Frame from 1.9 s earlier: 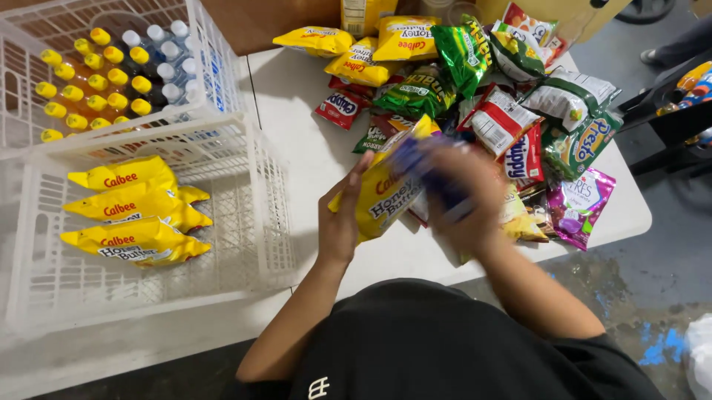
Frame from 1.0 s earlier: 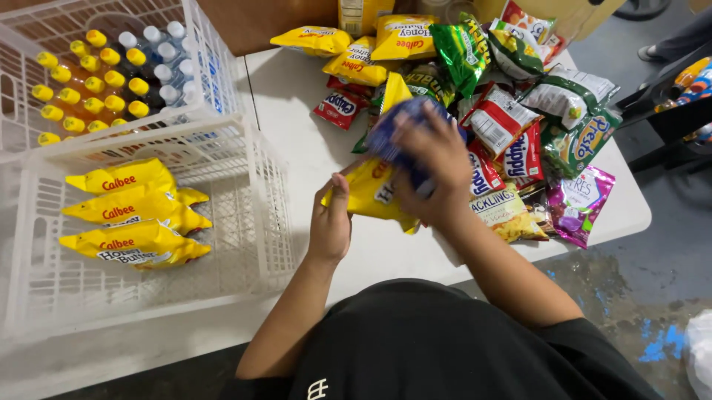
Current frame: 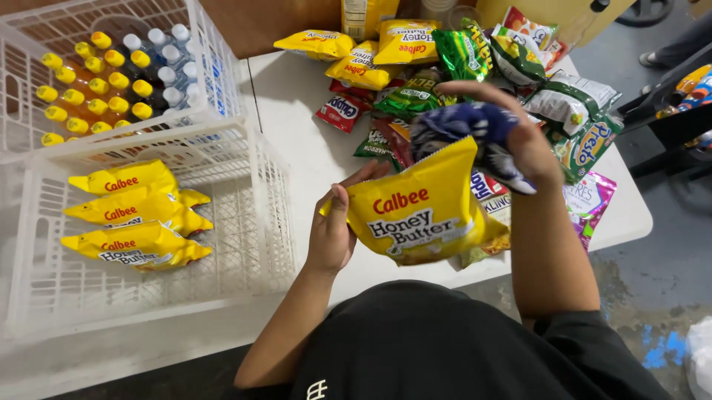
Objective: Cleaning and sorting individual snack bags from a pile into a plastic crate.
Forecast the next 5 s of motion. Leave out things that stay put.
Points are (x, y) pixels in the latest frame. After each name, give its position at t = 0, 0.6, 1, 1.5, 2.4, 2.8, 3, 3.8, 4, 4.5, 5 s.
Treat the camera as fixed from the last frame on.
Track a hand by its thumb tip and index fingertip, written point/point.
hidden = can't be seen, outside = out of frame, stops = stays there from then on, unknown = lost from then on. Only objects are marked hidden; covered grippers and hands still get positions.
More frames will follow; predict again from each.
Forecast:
yellow Calbee Honey Butter chip bag: (417, 211) (386, 222) (377, 189) (385, 185) (362, 196) (368, 189) (385, 190) (404, 178) (401, 212) (384, 225) (329, 238)
navy blue patterned cloth: (473, 136) (407, 203) (405, 152) (428, 131) (412, 154) (423, 129) (481, 129) (538, 141) (521, 140) (376, 180) (399, 193)
left hand: (334, 184)/(372, 163) (399, 231)/(393, 214) (378, 203)/(382, 202) (368, 195)/(368, 192) (370, 201)/(368, 202) (353, 204)/(354, 197) (364, 208)/(357, 194) (415, 211)/(377, 138) (400, 185)/(401, 177) (369, 177)/(373, 168) (376, 178)/(378, 183)
right hand: (490, 143)/(442, 92) (397, 220)/(387, 198) (391, 177)/(395, 142) (408, 156)/(403, 130) (376, 182)/(369, 158) (401, 163)/(397, 140) (435, 146)/(433, 125) (450, 185)/(455, 179) (432, 182)/(439, 177) (375, 188)/(361, 147) (394, 194)/(391, 164)

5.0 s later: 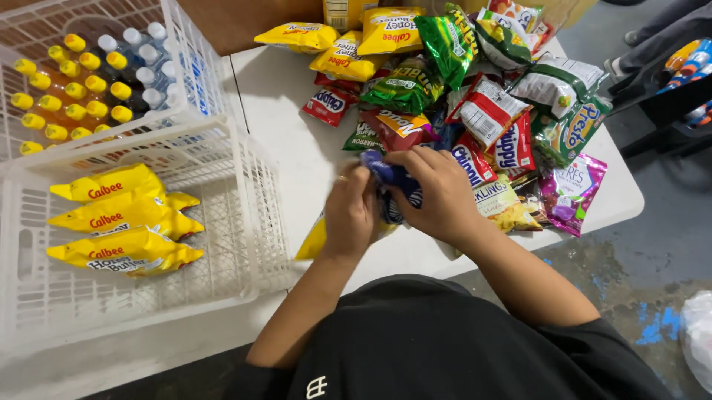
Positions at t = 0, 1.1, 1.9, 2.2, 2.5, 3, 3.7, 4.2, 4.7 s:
yellow Calbee Honey Butter chip bag: (323, 236) (369, 232) (369, 215) (375, 206) (375, 227) (360, 212) (350, 223) (358, 206) (381, 210)
navy blue patterned cloth: (393, 187) (390, 190) (453, 198) (469, 152) (382, 183) (440, 187) (452, 202) (464, 222) (425, 160)
left hand: (368, 172)/(371, 177) (367, 188)/(368, 200) (340, 177)/(342, 181) (350, 176)/(350, 174) (356, 181)/(362, 194) (318, 172)/(319, 178) (276, 173)/(281, 179) (300, 170)/(295, 157) (361, 204)/(374, 181)
right hand: (388, 188)/(384, 157) (384, 207)/(370, 162) (451, 208)/(436, 177) (473, 169)/(463, 126) (384, 198)/(364, 157) (444, 194)/(429, 164) (439, 202)/(429, 176) (429, 191)/(435, 186) (410, 158)/(414, 130)

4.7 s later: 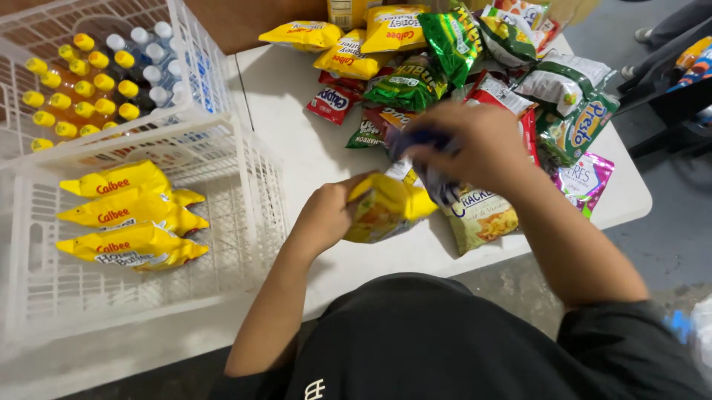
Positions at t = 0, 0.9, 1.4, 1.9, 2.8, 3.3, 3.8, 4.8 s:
yellow Calbee Honey Butter chip bag: (384, 208) (374, 180) (353, 188) (339, 186) (354, 169) (393, 186) (309, 208) (390, 179)
navy blue patterned cloth: (428, 158) (467, 133) (406, 146) (402, 138) (447, 195) (521, 130) (389, 161) (492, 137)
left hand: (364, 201)/(377, 178) (319, 169)/(332, 161) (329, 181)/(341, 173) (315, 176)/(332, 173) (283, 160)/(296, 155) (388, 177)/(382, 159) (383, 171)/(374, 173) (374, 148)/(380, 155)
right hand: (414, 156)/(418, 128) (462, 149)/(464, 123) (399, 175)/(398, 145) (385, 179)/(369, 157) (421, 165)/(427, 159) (423, 173)/(440, 171) (394, 164)/(389, 119) (497, 143)/(496, 122)

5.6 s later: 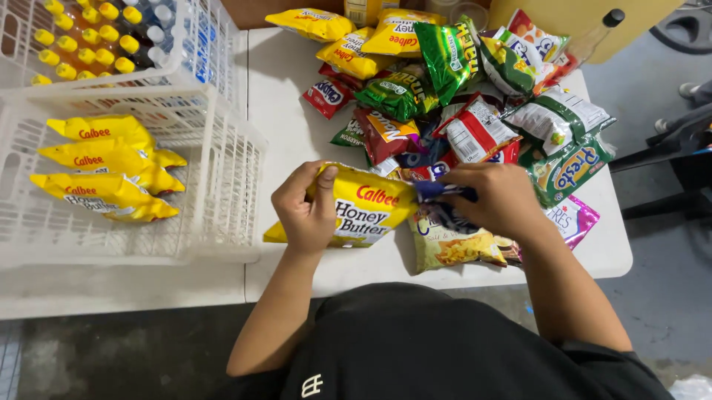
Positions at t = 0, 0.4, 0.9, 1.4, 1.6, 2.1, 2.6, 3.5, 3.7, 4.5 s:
yellow Calbee Honey Butter chip bag: (358, 209) (366, 203) (393, 206) (460, 144) (379, 176) (370, 182) (389, 180) (362, 163) (372, 160) (429, 153)
navy blue patterned cloth: (447, 203) (454, 220) (434, 219) (393, 146) (428, 137) (431, 130) (467, 196) (529, 129) (460, 131) (354, 178)
left hand: (328, 163)/(337, 171) (302, 169)/(318, 187) (395, 226)/(409, 174) (378, 194)/(375, 186) (376, 191)/(369, 162) (373, 186)/(359, 163) (366, 195)/(356, 174) (347, 184)/(333, 160) (381, 183)/(355, 161) (390, 177)/(373, 157)
right hand: (455, 200)/(447, 184) (443, 204)/(436, 175) (426, 198)/(422, 190) (385, 175)/(377, 152) (418, 154)/(410, 136) (409, 155)/(404, 141) (455, 178)/(456, 160) (549, 118)/(563, 82) (470, 144)/(487, 115) (373, 192)/(358, 153)

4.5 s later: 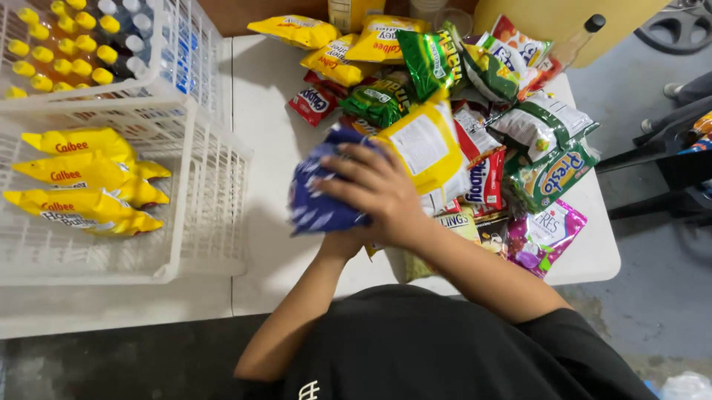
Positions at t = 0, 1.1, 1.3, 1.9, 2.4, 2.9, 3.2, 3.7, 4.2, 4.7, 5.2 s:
yellow Calbee Honey Butter chip bag: (409, 161) (371, 162) (369, 158) (389, 190) (391, 186) (349, 179) (339, 172) (344, 164) (350, 175) (318, 157) (352, 175)
navy blue patterned cloth: (332, 187) (473, 152) (475, 200) (486, 202) (464, 150) (392, 165) (377, 158) (379, 172) (386, 156) (407, 189) (444, 165)
left hand: (371, 185)/(354, 165) (361, 207)/(328, 159) (356, 207)/(329, 169) (305, 262)/(346, 204) (385, 226)/(380, 203) (378, 212)/(364, 180) (380, 202)/(364, 171) (359, 202)/(343, 174) (359, 190)/(332, 162) (306, 170)/(291, 159) (320, 175)/(337, 179)
right hand: (351, 201)/(334, 163) (472, 173)/(479, 132) (489, 179)/(475, 163) (484, 163)/(484, 150) (473, 121)/(466, 110) (360, 191)/(355, 158) (355, 185)/(339, 159) (374, 166)/(367, 134) (382, 143)/(378, 106) (400, 178)/(396, 147) (414, 184)/(415, 164)

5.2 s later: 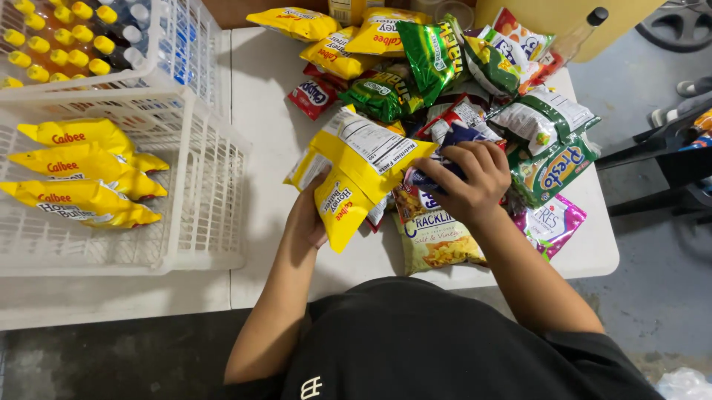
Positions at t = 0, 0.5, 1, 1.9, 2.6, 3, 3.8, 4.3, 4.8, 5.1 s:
yellow Calbee Honey Butter chip bag: (356, 167) (391, 210) (406, 196) (374, 220) (358, 198) (343, 201) (309, 180) (202, 194) outside outside
navy blue patterned cloth: (451, 158) (458, 177) (472, 182) (413, 205) (453, 184) (418, 208) (416, 137) (210, 193) (116, 242) (98, 256)
left hand: (323, 167)/(340, 171) (365, 268)/(349, 143) (374, 179)/(376, 175) (363, 190)/(368, 190) (300, 160)/(317, 169) (296, 159)/(312, 165) (312, 211)/(284, 178) (222, 229)/(203, 202) outside outside
right hand: (419, 176)/(420, 157) (445, 165)/(448, 145) (453, 161)/(453, 146) (428, 209)/(410, 181) (435, 196)/(439, 146) (403, 201)/(404, 167) (425, 113)/(410, 118) (196, 198)/(189, 152) (129, 230)/(97, 230) (52, 251)/(64, 206)

